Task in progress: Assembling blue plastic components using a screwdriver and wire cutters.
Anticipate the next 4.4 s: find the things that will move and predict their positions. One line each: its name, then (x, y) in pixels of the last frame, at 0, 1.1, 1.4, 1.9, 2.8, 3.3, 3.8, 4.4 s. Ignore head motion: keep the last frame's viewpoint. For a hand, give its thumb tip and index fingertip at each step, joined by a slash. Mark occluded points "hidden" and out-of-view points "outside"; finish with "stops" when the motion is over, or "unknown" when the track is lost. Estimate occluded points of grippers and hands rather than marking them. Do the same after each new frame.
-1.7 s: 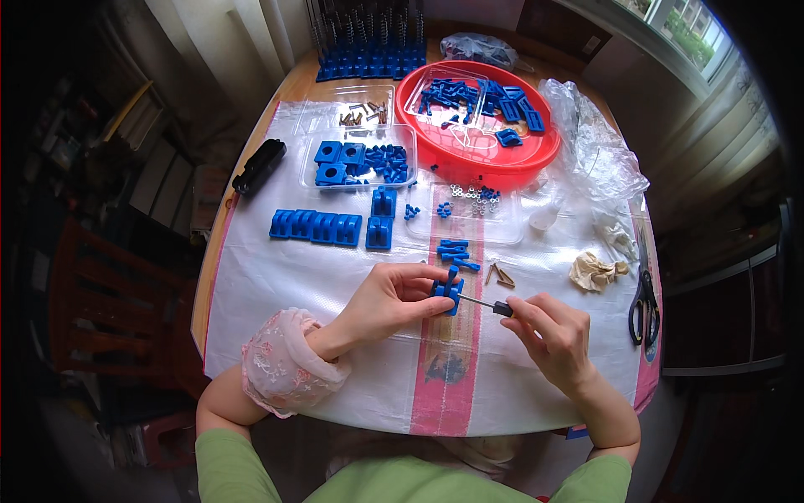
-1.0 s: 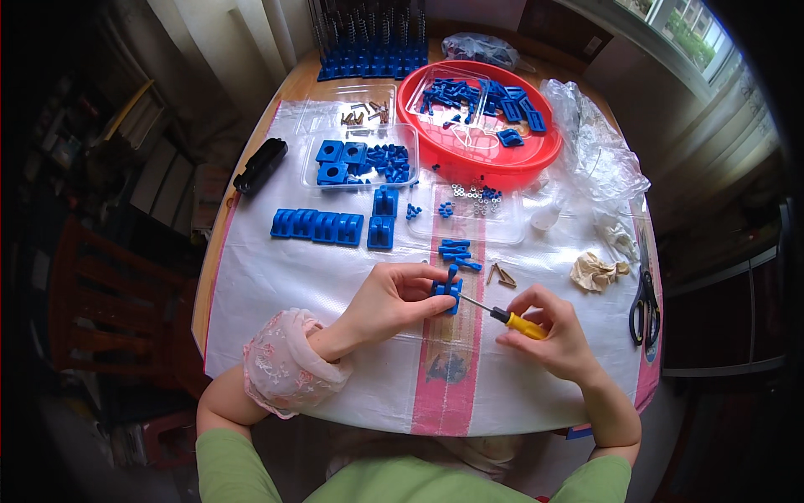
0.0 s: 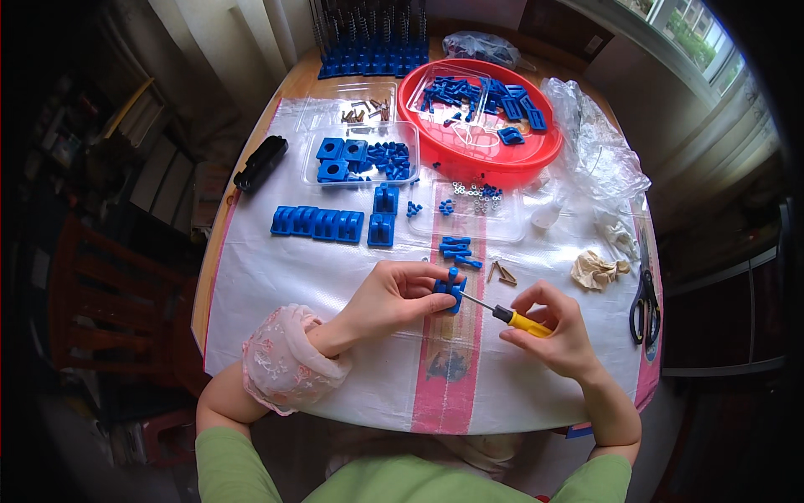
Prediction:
yellow-handled screwdriver: (504, 314) (504, 323) (504, 323) (505, 323) (507, 320) (526, 291) (557, 295) (533, 319)
right hand: (505, 327)/(514, 311) (507, 335)/(515, 324) (508, 335)/(515, 326) (509, 336)/(515, 326) (510, 334)/(516, 325) (526, 311)/(524, 289) (523, 299)/(526, 290) (500, 321)/(499, 306)

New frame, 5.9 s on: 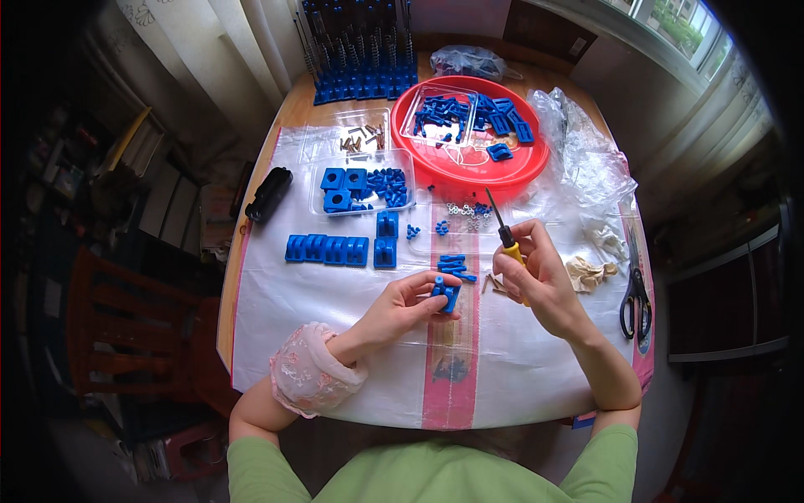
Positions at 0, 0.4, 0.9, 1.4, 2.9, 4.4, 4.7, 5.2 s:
yellow-handled screwdriver: (506, 236) (494, 275) (494, 305) (495, 308) (497, 304) (485, 314) (489, 311) (519, 278)
blue bracket with lever fitted: (445, 297) (441, 292) (444, 292) (445, 304) (384, 288) (382, 279) stops
blue plastic bracket base: (356, 251) (356, 251) (356, 251) (356, 251) (356, 251) (356, 252) (344, 246) (439, 316)
left hand: (445, 301)/(459, 285) (433, 284)/(453, 277) (433, 286)/(445, 275) (440, 303)/(448, 295) (380, 287)/(381, 277) (351, 267)/(362, 234) (348, 267)/(356, 229) (430, 335)/(442, 307)
right hand: (498, 261)/(503, 246) (497, 291)/(496, 269) (496, 325)/(500, 308) (512, 326)/(500, 317) (499, 320)/(501, 301) (491, 330)/(493, 312) (492, 327)/(494, 309) (511, 298)/(519, 282)

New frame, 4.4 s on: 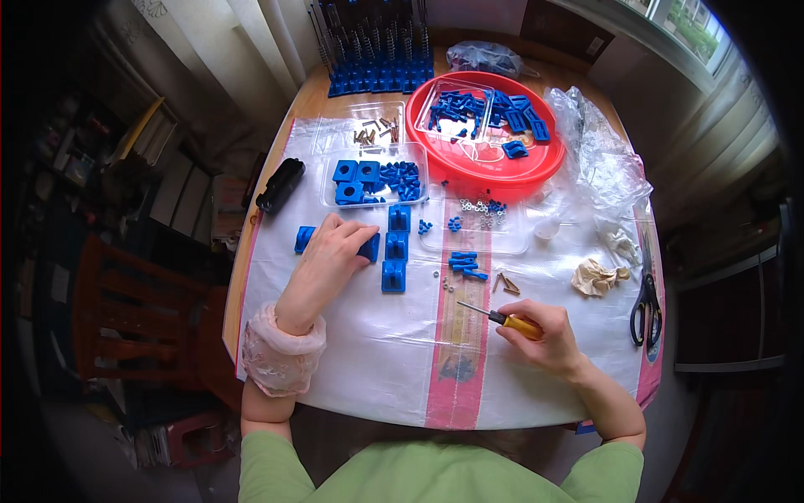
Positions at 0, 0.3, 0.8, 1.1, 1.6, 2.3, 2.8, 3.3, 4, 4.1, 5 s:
yellow-handled screwdriver: (499, 318) (501, 315) (531, 284) (528, 290) (525, 313) (537, 311) (545, 297) stops
blue plastic bracket base: (368, 246) (357, 241) (450, 315) (454, 312) stops
small blue lever pin: (477, 275) (477, 275) (477, 275) (477, 275) (477, 275) (477, 275) (475, 274) (463, 301) (459, 308) (460, 305) (450, 302)
left hand: (363, 262)/(375, 228) (360, 262)/(369, 224) (441, 333)/(454, 306) (448, 330)/(457, 303) (443, 300)/(446, 292) (451, 332)/(450, 297) (453, 330)/(449, 295) (453, 330)/(451, 294) (451, 328)/(450, 296) (452, 328)/(452, 295) (455, 331)/(457, 293)
right hand: (502, 331)/(505, 312) (504, 328)/(506, 309) (523, 299)/(532, 283) (519, 302)/(529, 288) (524, 324)/(537, 317) (535, 315)/(544, 312) (487, 282)/(489, 281) (467, 308)/(462, 297) (460, 318)/(461, 305) (461, 320)/(460, 302) (520, 278)/(525, 281)

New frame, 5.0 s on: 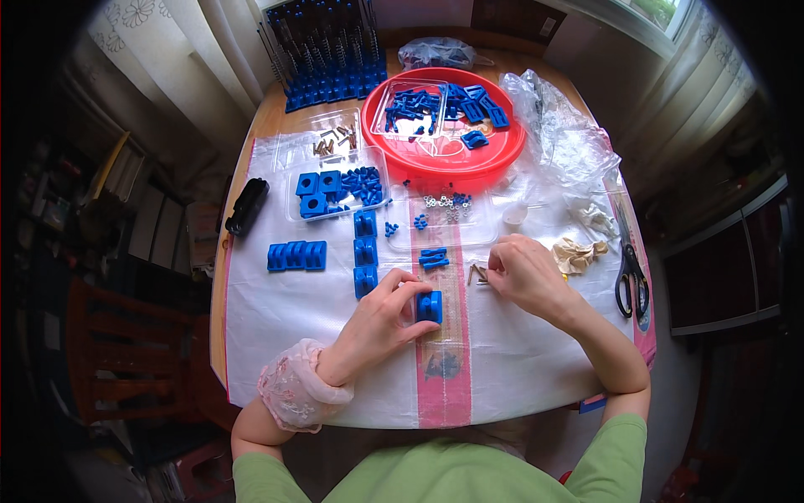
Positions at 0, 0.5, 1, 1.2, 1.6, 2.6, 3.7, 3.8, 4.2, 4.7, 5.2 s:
blue plastic bracket base: (430, 307) (447, 322) (444, 338) (447, 339) (446, 339) (444, 321) (447, 336) (446, 334) (447, 335) (441, 337) (440, 338)
small blue lever pin: (425, 301) (433, 305) (431, 319) (432, 318) (435, 320) (439, 311) (458, 325) stops
brass screw: (486, 272) (467, 313) (458, 330) (457, 339) (454, 341) (454, 319) hidden hidden hidden hidden hidden
left hand: (435, 329)/(432, 291) (439, 343)/(455, 302) (436, 357)/(462, 315) (437, 359)/(463, 316) (438, 361)/(462, 316) (436, 319)/(445, 311) (440, 337)/(453, 328) (440, 334)/(451, 324) (443, 336)/(453, 319) (401, 286)/(408, 272) (399, 286)/(406, 275)
right hand: (494, 267)/(500, 269) (476, 323)/(481, 315) (469, 349)/(472, 339) (468, 360)/(473, 349) (462, 356)/(465, 348) (462, 327)/(472, 322) (459, 342)/(462, 318) (457, 341)/(459, 318) (454, 348)/(448, 320) (452, 350)/(448, 322) (450, 354)/(448, 327)

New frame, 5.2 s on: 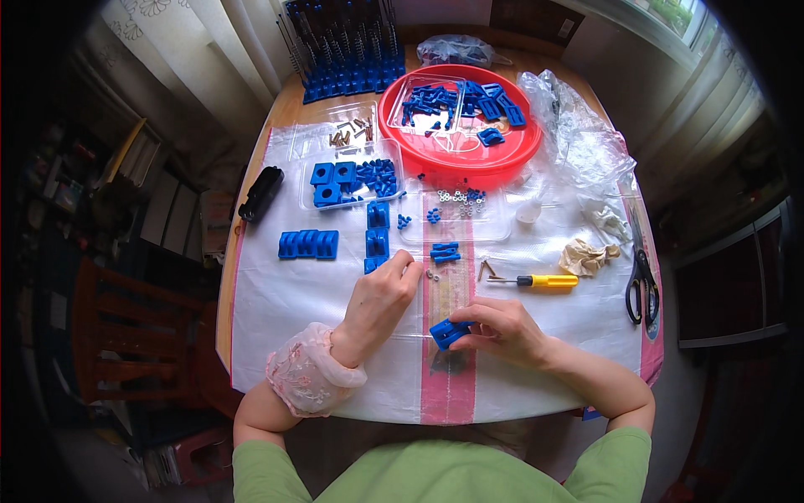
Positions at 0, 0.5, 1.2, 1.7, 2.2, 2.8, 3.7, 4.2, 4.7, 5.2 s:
yellow-handled screwdriver: (525, 280) (525, 280) (525, 280) (525, 280) (525, 280) (528, 281) (482, 304) (477, 304) stops
blue plastic bracket base: (447, 333) (449, 324) (456, 316) (458, 316) (452, 299) (441, 285) stops
small blue lever pin: (465, 324) (469, 319) (476, 310) (477, 308) (469, 289) (456, 269) (446, 262) stops
small silver nut: (420, 269) (443, 304) hidden hidden hidden hidden hidden hidden hidden hidden
left hand: (409, 279)/(417, 268) (436, 303)/(441, 293) (446, 323)/(454, 306) (450, 314)/(457, 304) (439, 293)/(447, 289) (426, 277)/(436, 272) (424, 278)/(429, 271) stops
right hand: (457, 349)/(456, 322) (457, 340)/(462, 313) (459, 331)/(468, 305) (459, 329)/(469, 302) (498, 298)/(512, 274) (549, 293)/(556, 279) (498, 325)/(511, 307) (502, 324)/(510, 311) (501, 324)/(508, 310) (498, 328)/(505, 318)

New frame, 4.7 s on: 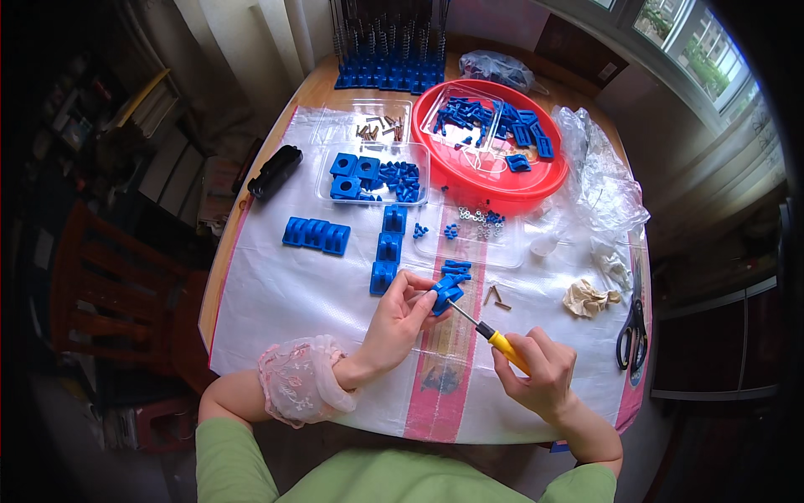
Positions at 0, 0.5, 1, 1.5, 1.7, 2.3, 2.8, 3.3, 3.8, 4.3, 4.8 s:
right hand: (500, 350)/(510, 338) (495, 354)/(505, 346) (479, 364)/(499, 348) (487, 353)/(499, 351) (493, 345)/(496, 344) (493, 348)/(510, 336) (493, 346)/(510, 339) (488, 348)/(498, 338) (495, 348)/(506, 336) (496, 343)/(504, 335) (496, 344)/(510, 327)

